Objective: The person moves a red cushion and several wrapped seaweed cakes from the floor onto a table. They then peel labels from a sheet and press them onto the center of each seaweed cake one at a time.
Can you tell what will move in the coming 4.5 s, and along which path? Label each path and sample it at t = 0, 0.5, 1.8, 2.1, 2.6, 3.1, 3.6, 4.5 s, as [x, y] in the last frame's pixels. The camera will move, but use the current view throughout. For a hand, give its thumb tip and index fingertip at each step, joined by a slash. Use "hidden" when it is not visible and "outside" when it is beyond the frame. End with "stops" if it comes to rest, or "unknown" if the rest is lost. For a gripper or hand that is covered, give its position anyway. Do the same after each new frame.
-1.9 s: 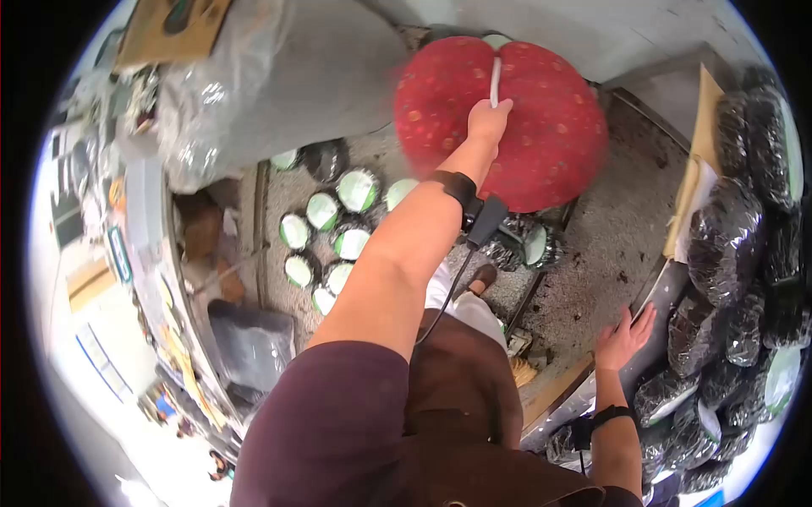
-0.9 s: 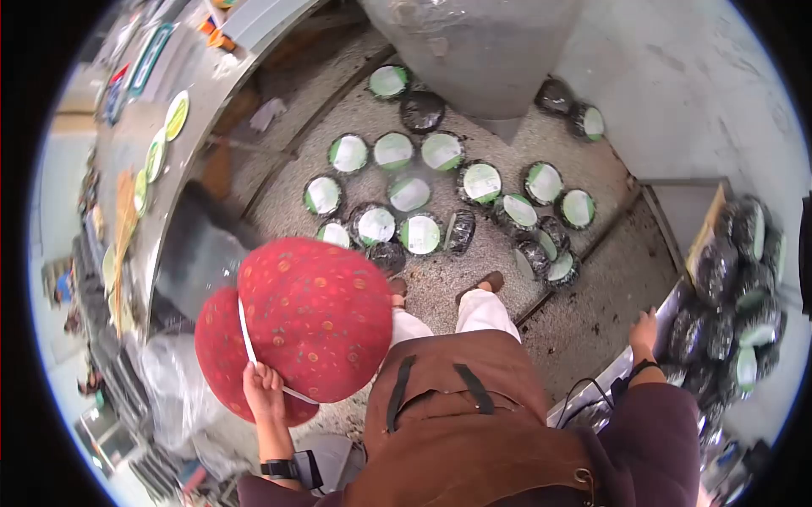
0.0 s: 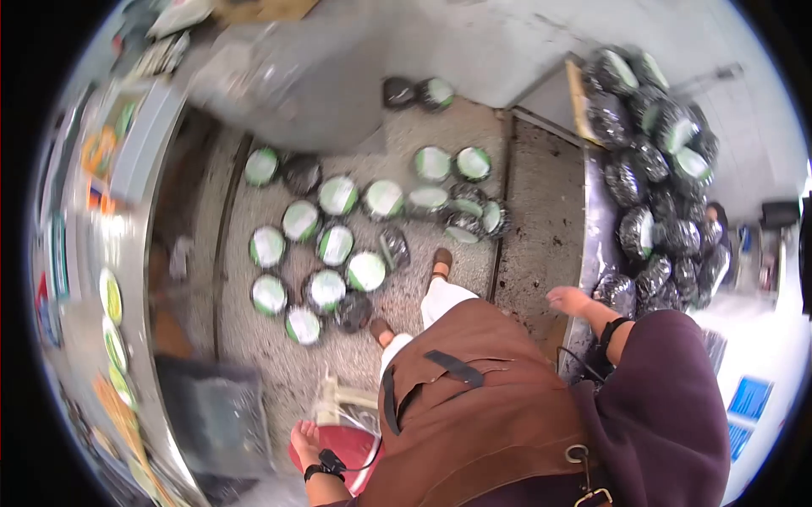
wrapped seaweed cake: hidden [614, 76] [614, 76] [614, 76] [606, 76] [582, 90] [583, 157] [605, 185]
left hand: [293, 421]/[299, 418] [366, 167]/[365, 170] [592, 37]/[586, 41] [594, 37]/[589, 41] [593, 65]/[590, 76] [592, 67]/[591, 77] [596, 124]/[592, 133] [628, 146]/[613, 157]
right hand: [551, 306]/[549, 298] [579, 276]/[575, 270] [532, 130]/[528, 138] [590, 124]/[592, 130] [622, 84]/[624, 82] [637, 136]/[642, 135] [626, 202]/[639, 205] [659, 205]/[669, 215]

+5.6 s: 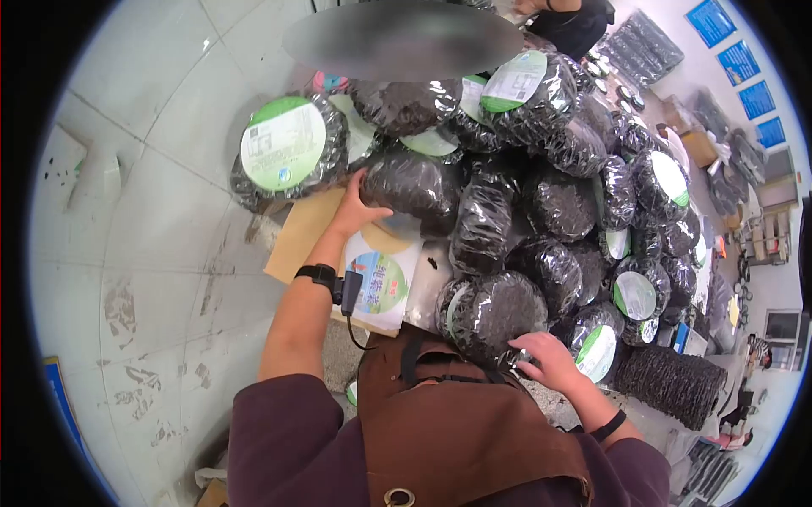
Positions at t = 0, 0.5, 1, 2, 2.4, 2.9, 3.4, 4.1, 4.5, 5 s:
wrapped seaweed cake: [497, 317] [475, 318] [475, 318] [510, 320] [498, 319] stops
wrapped seaweed cake: [292, 146] [292, 146] [292, 146] [292, 146] [292, 146] [306, 162] [302, 155] [565, 105] [545, 106] [545, 106]
wrapped seaweed cake: [412, 190] [424, 198] [506, 199] hidden hidden hidden hidden hidden hidden hidden
wrapped seaweed cake: [482, 222] [490, 220] [478, 221] [618, 270] [608, 270] [608, 270] [608, 270] hidden hidden hidden
left hand: [387, 214]/[364, 167] [389, 224]/[365, 191] [453, 229]/[435, 185] [482, 290]/[466, 263] [255, 228]/[272, 226] [300, 171]/[316, 170] [307, 176]/[316, 177] [658, 185]/[629, 130] [569, 176]/[555, 138] [397, 151]/[369, 154]
right hand: [520, 362]/[514, 343] [484, 231]/[524, 193] [479, 232]/[522, 210] [625, 307]/[646, 287] [454, 237]/[448, 179] [337, 191]/[303, 142] [375, 206]/[344, 142] [673, 298]/[676, 291] [688, 289]/[699, 293] [578, 209]/[587, 172]

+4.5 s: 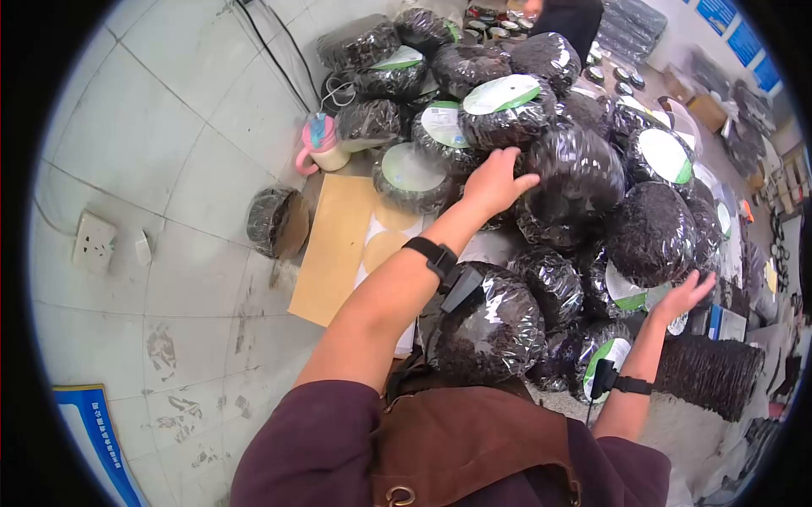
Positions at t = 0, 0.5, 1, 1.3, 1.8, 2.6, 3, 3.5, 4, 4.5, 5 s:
wrapped seaweed cake: [277, 223] [277, 223] [277, 223] [277, 223] [277, 223] [277, 216] [303, 222] [509, 346] [510, 346] [503, 338] [503, 338]
wrapped seaweed cake: hidden [542, 238] [542, 238] [542, 238] [542, 238] [563, 241] stops
wrapped seaweed cake: [414, 177] [414, 177] [400, 215] [412, 226] [464, 270] [467, 255] stops
left hand: [534, 181]/[516, 146] [381, 190]/[361, 196] [376, 229]/[396, 232] [375, 244]/[404, 249] [430, 258]/[440, 261] [277, 227]/[236, 217] [271, 251]/[272, 239] [458, 361]/[453, 314] [359, 303]/[350, 302] [360, 313]/[340, 304] [363, 301]/[347, 290]
right hand: [698, 271]/[713, 272] [541, 214]/[537, 174] [432, 237]/[403, 208] [423, 242]/[386, 229] [637, 126]/[659, 129] [510, 262]/[497, 235] [472, 293]/[494, 218] [550, 372]/[559, 350] [551, 377]/[569, 349] [567, 391]/[593, 349] [349, 329]/[370, 294]

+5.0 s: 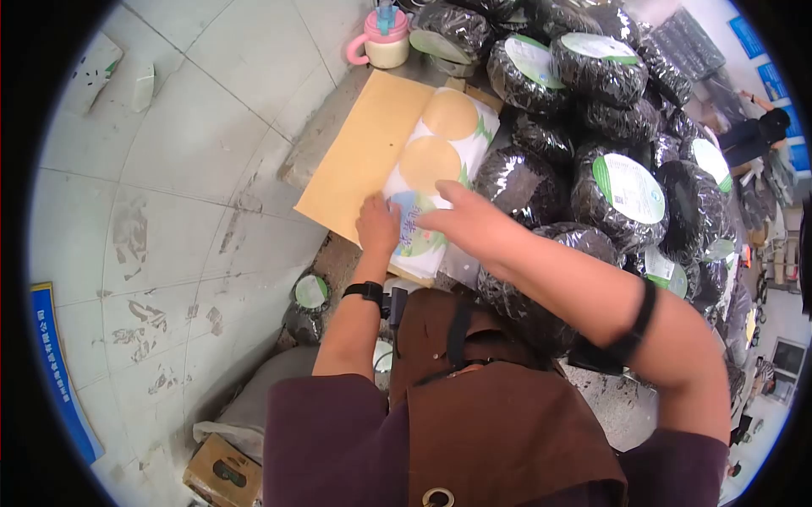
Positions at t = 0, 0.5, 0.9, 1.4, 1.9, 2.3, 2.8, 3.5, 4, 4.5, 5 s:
wrapped seaweed cake: [558, 285] [558, 285] [558, 285] [558, 285] [558, 285] [558, 285] [558, 285] [558, 285] [558, 285] [558, 285] [578, 296]
round blue-green label: [414, 223] [414, 223] [414, 223] [414, 223] [414, 223] [414, 223] [414, 223] [396, 219] [398, 217] [597, 326] [581, 295]
left hand: [395, 209]/[378, 193] [397, 195]/[386, 180] [394, 199]/[384, 185] [389, 196]/[378, 183] [387, 195]/[377, 184] [412, 153]/[403, 133] [417, 145]/[407, 135] [365, 205]/[363, 210] [362, 201]/[359, 204] [613, 295]/[604, 293] [570, 266]/[569, 253]
right hand: [419, 221]/[440, 188] [446, 209]/[458, 214] [419, 208]/[440, 209] [437, 219]/[448, 212] [434, 211]/[448, 213] [460, 150]/[474, 151] [449, 148]/[480, 148] [695, 286]/[689, 234] [660, 343]/[663, 308] [632, 339]/[631, 311] [612, 312]/[631, 290]

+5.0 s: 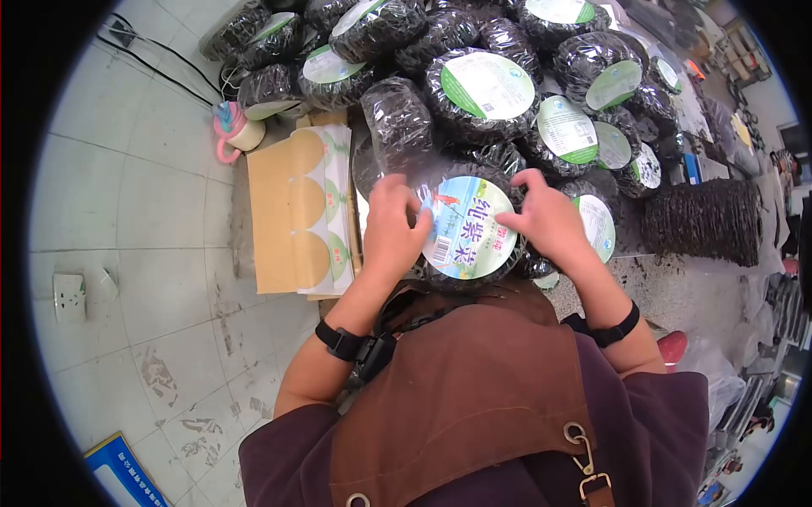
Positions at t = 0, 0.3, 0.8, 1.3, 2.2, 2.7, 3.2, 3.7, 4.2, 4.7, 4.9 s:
wrapped seaweed cake: [398, 123] [398, 123] [398, 123] [377, 108] [445, 217] [438, 219] [432, 224] [467, 222] [458, 212] outside hidden
round blue-green label: hidden hidden [330, 258] [330, 258] [326, 255] [326, 254] [336, 252] [470, 217] [458, 208] outside hidden
label backing sheet: [304, 207] [304, 207] [295, 211] [270, 222] hidden hidden hidden hidden hidden hidden hidden
label backing sheet: [336, 205] [336, 205] [336, 205] [336, 205] [336, 205] [336, 205] [301, 200] [319, 205] stops
left hand: [423, 214]/[413, 204] [417, 215]/[400, 186] [303, 257]/[287, 250] [304, 261]/[302, 264] [299, 264]/[299, 265] [297, 261]/[297, 265] [307, 251]/[308, 255] [420, 186]/[415, 189] [415, 191]/[392, 165] [292, 227]/[280, 221] [297, 216]/[292, 218]
right hand: [504, 224]/[516, 189] [508, 227]/[513, 188] [386, 79]/[410, 13] [387, 108]/[356, 41] [463, 282]/[432, 276] [467, 285]/[439, 281] [476, 263]/[471, 197] [514, 214]/[515, 195] [515, 197]/[528, 166] outside [435, 88]/[448, 73]

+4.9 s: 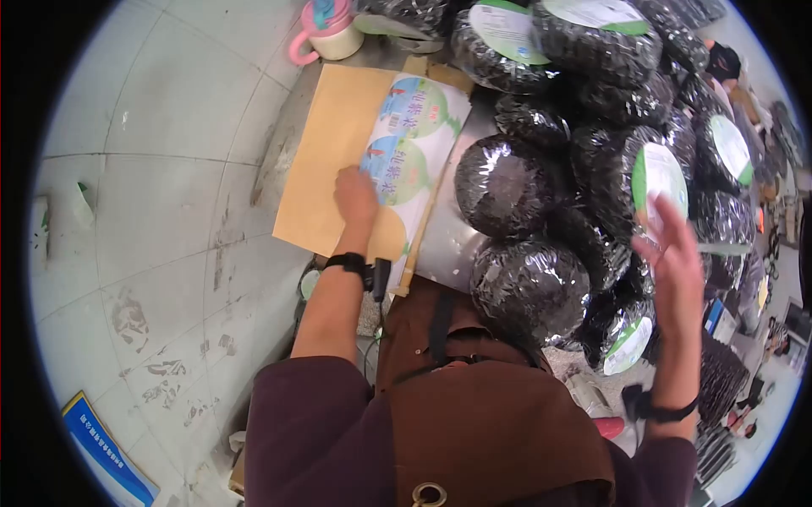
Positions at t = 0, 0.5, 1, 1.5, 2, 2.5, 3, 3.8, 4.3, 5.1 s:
wrapped seaweed cake: [529, 289] [529, 289] [529, 289] [529, 289] [529, 289] [534, 287] [572, 251] hidden hidden hidden
round blue-green label: [395, 170] [391, 165] [391, 165] [392, 166] [554, 331] [549, 304] [581, 272] hidden hidden hidden
round blue-green label: [414, 106] [414, 106] [414, 106] [414, 106] [414, 106] [414, 106] [414, 106] [416, 106] [508, 230] [507, 190]
left hand: [363, 174]/[354, 172] [357, 159]/[355, 166] [356, 157]/[354, 161] [359, 157]/[357, 159] [552, 306]/[545, 303] [533, 278]/[531, 267] [404, 201]/[392, 177] [386, 93]/[381, 97] [488, 202]/[486, 205] [495, 158]/[479, 126]
right hand: [673, 236]/[668, 195] [590, 304]/[597, 264] [587, 329]/[595, 290] [582, 338]/[588, 306] [575, 341]/[578, 327] [575, 313]/[601, 296] [636, 267]/[648, 221] [542, 264]/[552, 220] [541, 240]/[530, 226] [527, 222]/[554, 210]

